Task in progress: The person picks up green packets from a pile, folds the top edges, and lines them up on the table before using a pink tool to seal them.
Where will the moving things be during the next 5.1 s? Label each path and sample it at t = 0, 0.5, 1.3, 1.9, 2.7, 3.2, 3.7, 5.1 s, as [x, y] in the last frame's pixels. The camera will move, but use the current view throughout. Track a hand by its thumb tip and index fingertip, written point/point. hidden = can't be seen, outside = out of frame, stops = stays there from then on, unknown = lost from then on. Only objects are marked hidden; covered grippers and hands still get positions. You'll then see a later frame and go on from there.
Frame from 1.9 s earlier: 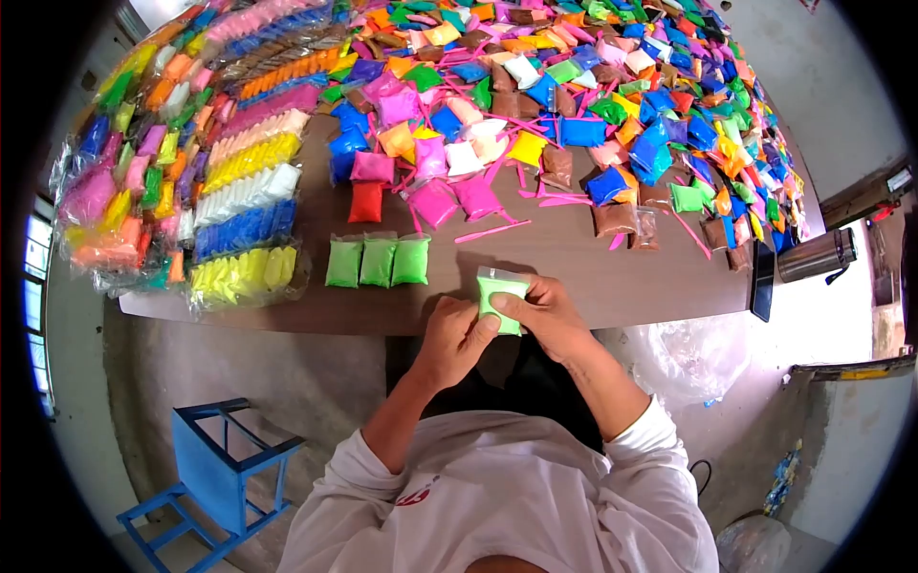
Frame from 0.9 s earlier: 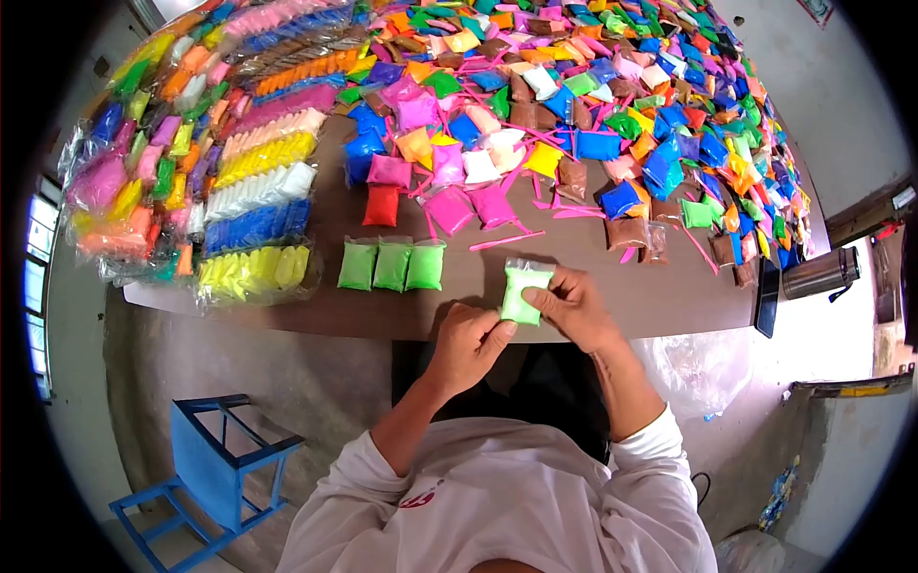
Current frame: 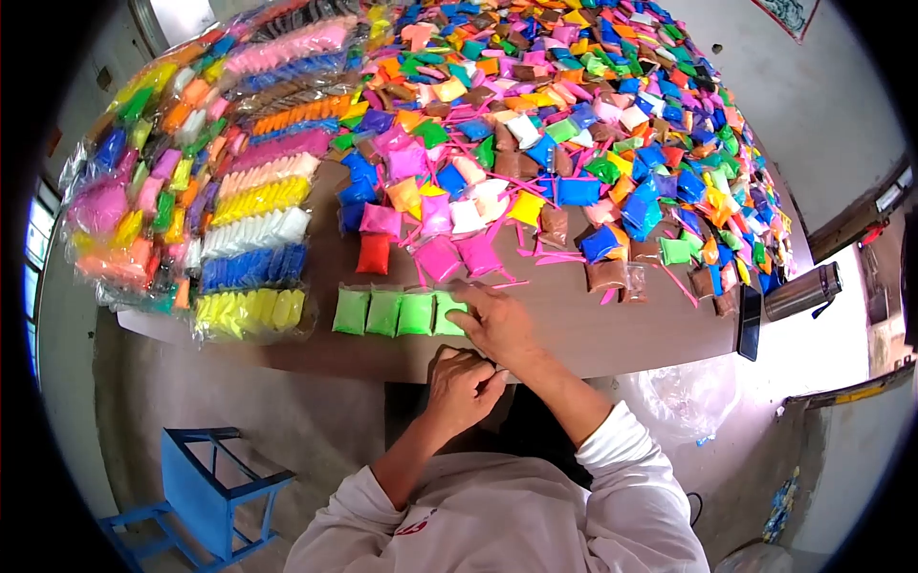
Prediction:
light green packet: [674, 251] [674, 251] [685, 242] [505, 354] [508, 351] [508, 354] [503, 360] [500, 359]
left hand: [504, 375]/[489, 380] [504, 374]/[484, 388] [506, 371]/[487, 385] [505, 376]/[479, 382] [503, 372]/[483, 378] [501, 372]/[484, 377] [495, 365]/[484, 374] [494, 358]/[492, 362]
right hand: [454, 318]/[460, 299] [560, 286]/[560, 282] [676, 255]/[683, 245] [504, 362]/[493, 348] [503, 343]/[494, 340] [504, 354]/[495, 348] [503, 378]/[492, 361] [501, 385]/[497, 384]

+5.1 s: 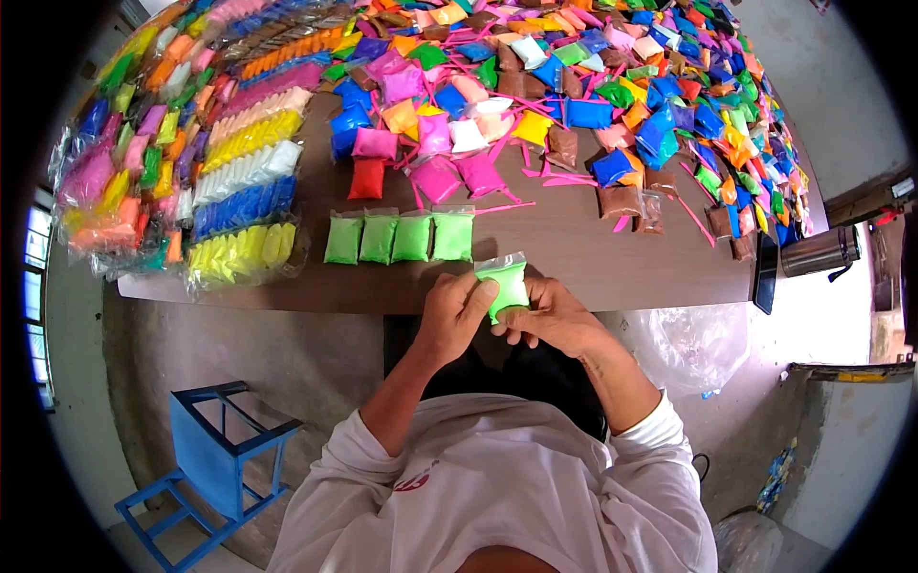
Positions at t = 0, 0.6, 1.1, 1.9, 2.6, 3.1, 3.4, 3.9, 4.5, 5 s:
light green packet: [503, 286] [505, 289] [509, 294] [490, 239] stops
light green packet: [707, 179] [707, 179] [707, 179] [707, 179] [707, 179] [708, 177] [708, 168] [557, 275] [511, 290] [507, 292]
left hand: [497, 284]/[495, 290] [500, 283]/[498, 290] [502, 291]/[486, 301] [505, 296]/[479, 311] [504, 298]/[481, 314] [507, 294]/[486, 314] [505, 294]/[485, 314] [507, 303]/[486, 310] [522, 316]/[492, 313] [518, 312]/[503, 301]
right hand: [504, 315]/[500, 314] [503, 318]/[500, 319] [512, 292]/[504, 293] [501, 232]/[513, 216] [535, 232]/[537, 225] [716, 188]/[718, 176] [712, 182]/[718, 160] [580, 290]/[563, 258] [532, 309]/[512, 265] [521, 293]/[513, 274]

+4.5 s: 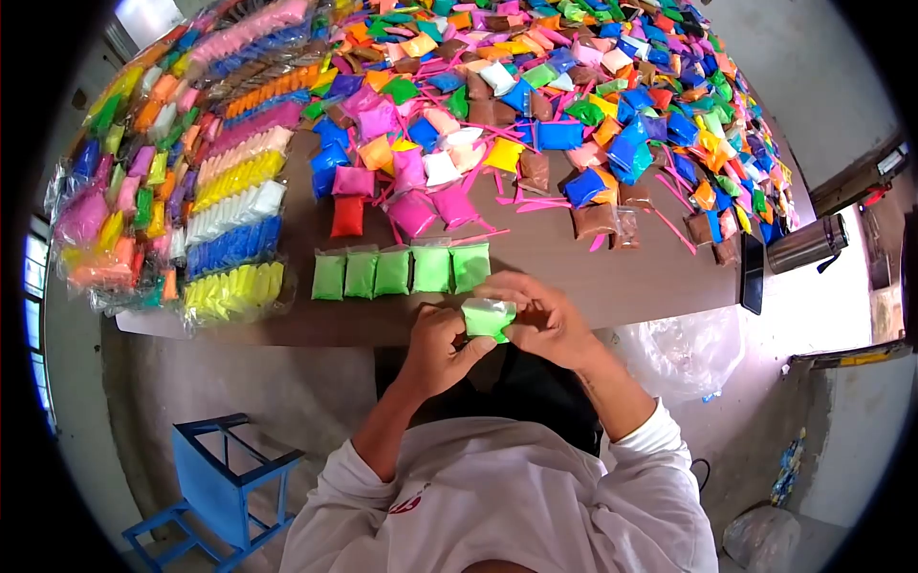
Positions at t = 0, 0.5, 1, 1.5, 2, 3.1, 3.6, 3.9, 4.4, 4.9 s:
left hand: [499, 342]/[471, 341] [495, 338]/[482, 329] [501, 340]/[475, 330] [483, 334]/[475, 323] [477, 324]/[475, 332] [476, 321]/[470, 338] [475, 322]/[471, 338] [476, 322]/[472, 339] [479, 325]/[476, 324] [491, 320]/[486, 311]
right hand: [508, 336]/[485, 294] [497, 320]/[489, 303] [482, 331]/[507, 295] [504, 347]/[500, 283] [509, 316]/[500, 310] [505, 315]/[496, 313] [509, 313]/[497, 310] [505, 312]/[494, 310] [503, 309]/[497, 298] [512, 299]/[512, 290]

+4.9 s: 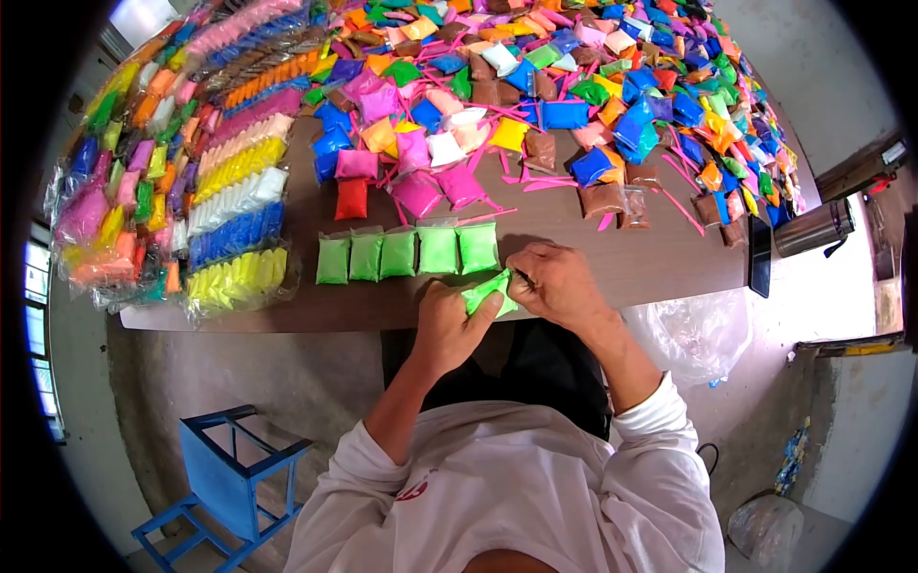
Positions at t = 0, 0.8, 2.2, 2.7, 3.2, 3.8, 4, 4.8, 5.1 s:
right hand: [520, 279]/[520, 269] [588, 265]/[588, 258] [515, 278]/[505, 279] [511, 285]/[503, 276] [519, 275]/[513, 265] [522, 282]/[511, 267] [519, 286]/[507, 271] [521, 279]/[516, 268] [542, 267]/[537, 260]

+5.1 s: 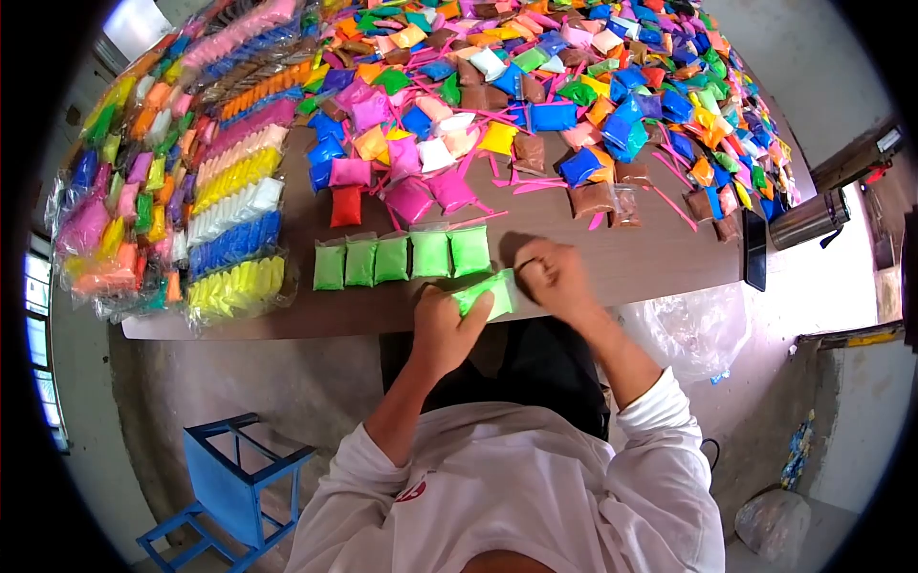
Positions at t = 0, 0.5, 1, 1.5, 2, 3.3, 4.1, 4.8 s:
right hand: [533, 268]/[527, 261] [536, 278]/[530, 272] [511, 290]/[504, 285] [507, 292]/[494, 286] [511, 289]/[498, 286] [508, 278]/[506, 269] [545, 271]/[539, 266] [508, 289]/[500, 289]

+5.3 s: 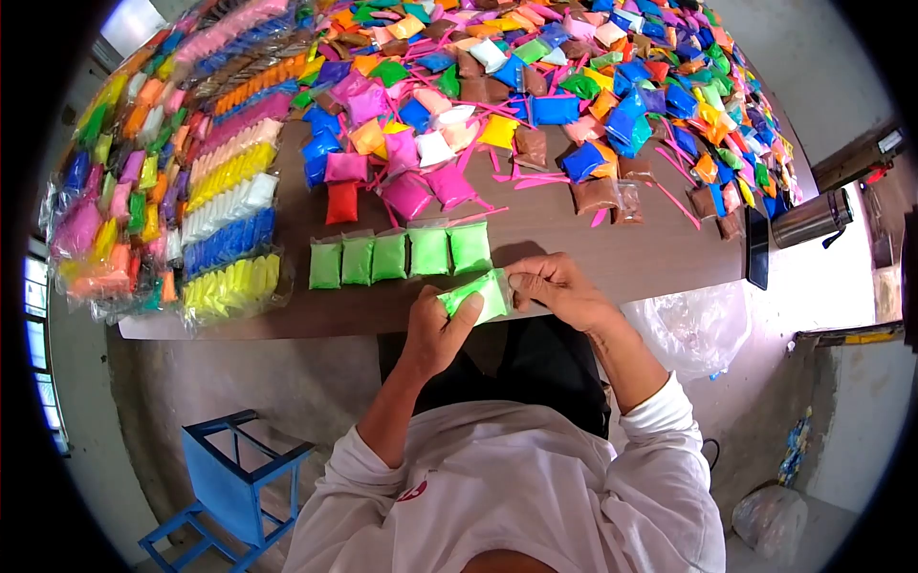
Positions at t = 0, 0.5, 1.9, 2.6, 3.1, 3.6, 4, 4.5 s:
light green packet: [476, 297] [478, 298] [485, 295] [481, 295] [482, 297] [485, 299] [487, 296] [514, 331]
thin pink plastic tool: [678, 206] [678, 206] [678, 206] [678, 206] [678, 206] [678, 206] [688, 191] [627, 262]
left hand: [479, 302]/[478, 305] [479, 301]/[478, 303] [498, 299]/[487, 291] [482, 300]/[481, 290] [479, 299]/[481, 292] [484, 302]/[483, 293] [488, 301]/[483, 307] [508, 317]/[513, 341]
right hand: [513, 280]/[496, 281] [511, 288]/[497, 285] [511, 276]/[507, 265] [561, 256]/[547, 250] [522, 280]/[519, 275] [686, 211]/[689, 204] [685, 208]/[687, 208] [612, 260]/[588, 265]

